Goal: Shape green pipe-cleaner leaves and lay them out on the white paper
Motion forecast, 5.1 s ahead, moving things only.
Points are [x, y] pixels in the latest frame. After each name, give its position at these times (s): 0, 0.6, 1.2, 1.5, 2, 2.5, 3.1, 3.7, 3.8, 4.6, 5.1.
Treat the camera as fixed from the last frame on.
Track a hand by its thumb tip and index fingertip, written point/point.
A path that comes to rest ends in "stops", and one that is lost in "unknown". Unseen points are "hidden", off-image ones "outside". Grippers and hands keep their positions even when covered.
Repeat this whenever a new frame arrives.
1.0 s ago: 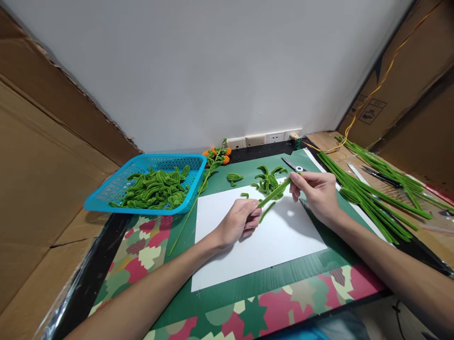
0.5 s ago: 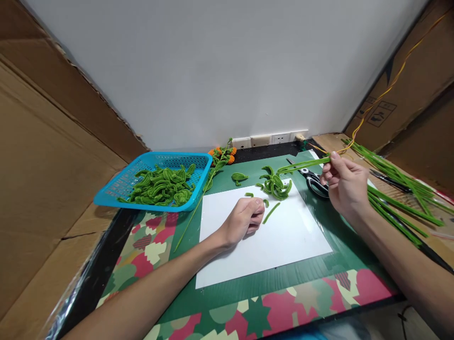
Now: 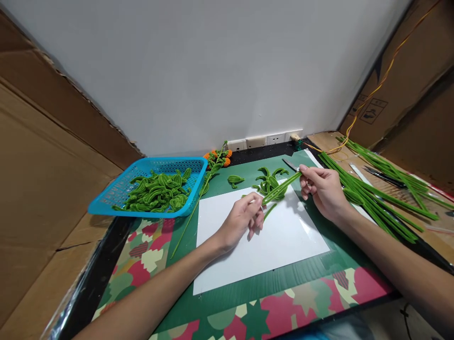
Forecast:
bunch of long green pipe cleaners: [281, 188] [284, 194] [262, 197] [246, 223] [243, 219] [245, 222] [245, 228] [246, 231] [246, 231] [246, 233] [266, 220]
short green pipe-cleaner piece: [270, 211] [270, 211] [270, 211] [270, 211] [270, 211] [270, 211] [266, 216] [265, 216] [265, 216] [264, 218] [270, 214]
left hand: [264, 199]/[263, 209] [269, 204]/[271, 216] [256, 192]/[250, 197] [248, 187]/[248, 199] [252, 190]/[251, 192] [259, 199]/[258, 191] [264, 201]/[261, 194] [268, 206]/[267, 199] [267, 206]/[268, 199] [265, 207]/[272, 206] [263, 199]/[265, 184]
right hand: [300, 167]/[304, 183] [278, 199]/[277, 199] [279, 207]/[278, 204] [282, 193]/[282, 200] [306, 177]/[305, 173] [278, 208]/[273, 212] [277, 209]/[273, 214] [276, 212]/[274, 216] [277, 211]/[275, 215] [275, 215]/[279, 221] [273, 217]/[277, 200]

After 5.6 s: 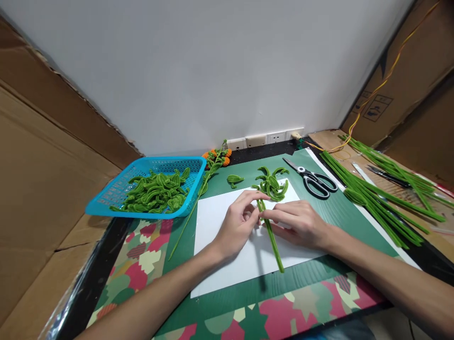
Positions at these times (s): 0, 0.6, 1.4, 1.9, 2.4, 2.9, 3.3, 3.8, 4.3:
bunch of long green pipe cleaners: [271, 234] [282, 200] [281, 192] [281, 191] [280, 192] [280, 193] [279, 194] stops
left hand: [265, 207]/[272, 201] [261, 199]/[259, 212] [250, 191]/[254, 197] [255, 194]/[252, 192] [253, 194]/[250, 197] [253, 194]/[248, 196] [251, 193]/[245, 199] [251, 194]/[244, 202] [247, 192]/[244, 196]
right hand: [271, 221]/[261, 219] [276, 200]/[278, 210] [280, 191]/[286, 206] [282, 189]/[285, 201] [279, 190]/[284, 203] [280, 191]/[283, 204] [279, 191]/[285, 206] [279, 192]/[286, 209] [277, 194]/[283, 211]

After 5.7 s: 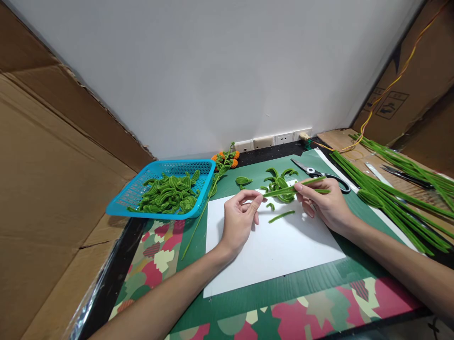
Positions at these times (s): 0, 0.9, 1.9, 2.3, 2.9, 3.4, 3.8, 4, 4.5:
bunch of long green pipe cleaners: [294, 189] [299, 188] [295, 198] [303, 197] [306, 198] [305, 198] [294, 186] [303, 193] [303, 193]
left hand: [265, 196]/[262, 197] [275, 206]/[272, 208] [275, 212]/[277, 213] [275, 208]/[275, 211] [275, 211]/[276, 213] [277, 210]/[275, 212] [276, 206]/[272, 210] [281, 213]/[277, 217] [280, 212]/[277, 216]
right hand: [294, 187]/[295, 198] [296, 188]/[309, 201] [288, 198]/[282, 212] [288, 205]/[281, 209] [285, 208]/[281, 214] [283, 207]/[280, 213] [285, 195]/[290, 209] [279, 207]/[283, 216] [278, 206]/[283, 218]

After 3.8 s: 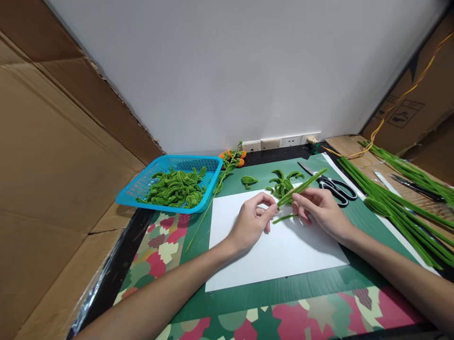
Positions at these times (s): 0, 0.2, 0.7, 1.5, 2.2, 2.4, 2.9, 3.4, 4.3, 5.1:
bunch of long green pipe cleaners: [302, 187] [310, 195] [310, 195] [310, 196] [311, 196] [311, 196] [308, 194] [303, 188] [293, 190] [271, 198]
left hand: [282, 206]/[277, 209] [287, 214]/[282, 217] [286, 212]/[281, 216] [285, 213]/[282, 217] [286, 213]/[282, 217] [285, 213]/[281, 218] [287, 213]/[281, 216] [285, 208]/[280, 206] [269, 193]/[266, 198] [258, 186]/[258, 192]
right hand: [292, 196]/[295, 210] [285, 207]/[289, 217] [284, 206]/[288, 218] [285, 208]/[293, 222] [285, 207]/[292, 221] [285, 208]/[291, 221] [284, 208]/[296, 224] [295, 197]/[296, 195] [299, 191]/[297, 189] [285, 214]/[277, 199]

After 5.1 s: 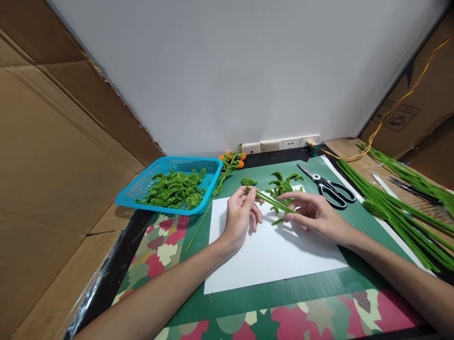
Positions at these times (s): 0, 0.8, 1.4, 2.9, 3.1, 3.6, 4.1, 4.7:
bunch of long green pipe cleaners: [271, 200] [275, 209] [286, 207] [281, 202] [281, 202] [282, 202] [287, 205] [286, 208]
left hand: [258, 188]/[258, 194] [272, 198]/[268, 201] [283, 213]/[281, 218] [273, 197]/[269, 201] [273, 198]/[268, 201] [274, 199]/[270, 204] [282, 207]/[279, 210] [286, 210]/[282, 214]
right hand: [285, 217]/[277, 201] [287, 226]/[277, 224] [297, 205]/[295, 206] [292, 209]/[283, 209] [293, 209]/[285, 209] [295, 209]/[288, 208] [293, 209]/[286, 212] [288, 216]/[284, 224]

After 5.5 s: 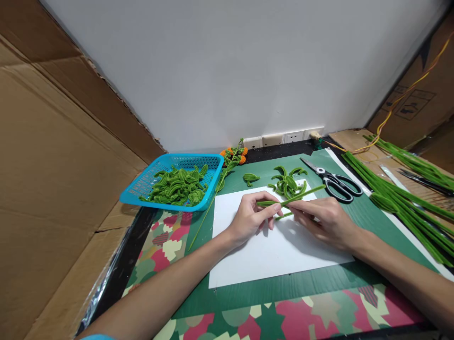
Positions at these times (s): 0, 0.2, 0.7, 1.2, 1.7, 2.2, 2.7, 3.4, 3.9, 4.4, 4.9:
bunch of long green pipe cleaners: [287, 202] [287, 204] [286, 208] [284, 212] [284, 205] [285, 209] [287, 207] [290, 213] [298, 208] [292, 208] [292, 191]
left hand: [285, 206]/[281, 208] [283, 205]/[278, 209] [288, 211]/[281, 215] [290, 217]/[282, 217] [286, 206]/[281, 207] [284, 206]/[282, 210] [288, 205]/[284, 206] [294, 217]/[288, 217] [284, 227]/[293, 233] [294, 212]/[289, 212] [297, 217]/[291, 215]
right hand: [297, 210]/[285, 211] [301, 211]/[288, 212] [294, 209]/[294, 215] [290, 214]/[289, 214] [294, 207]/[287, 203] [295, 210]/[284, 207] [298, 209]/[286, 207] [303, 213]/[290, 215] [292, 215]/[301, 226] [288, 212]/[299, 221] [296, 198]/[293, 200]

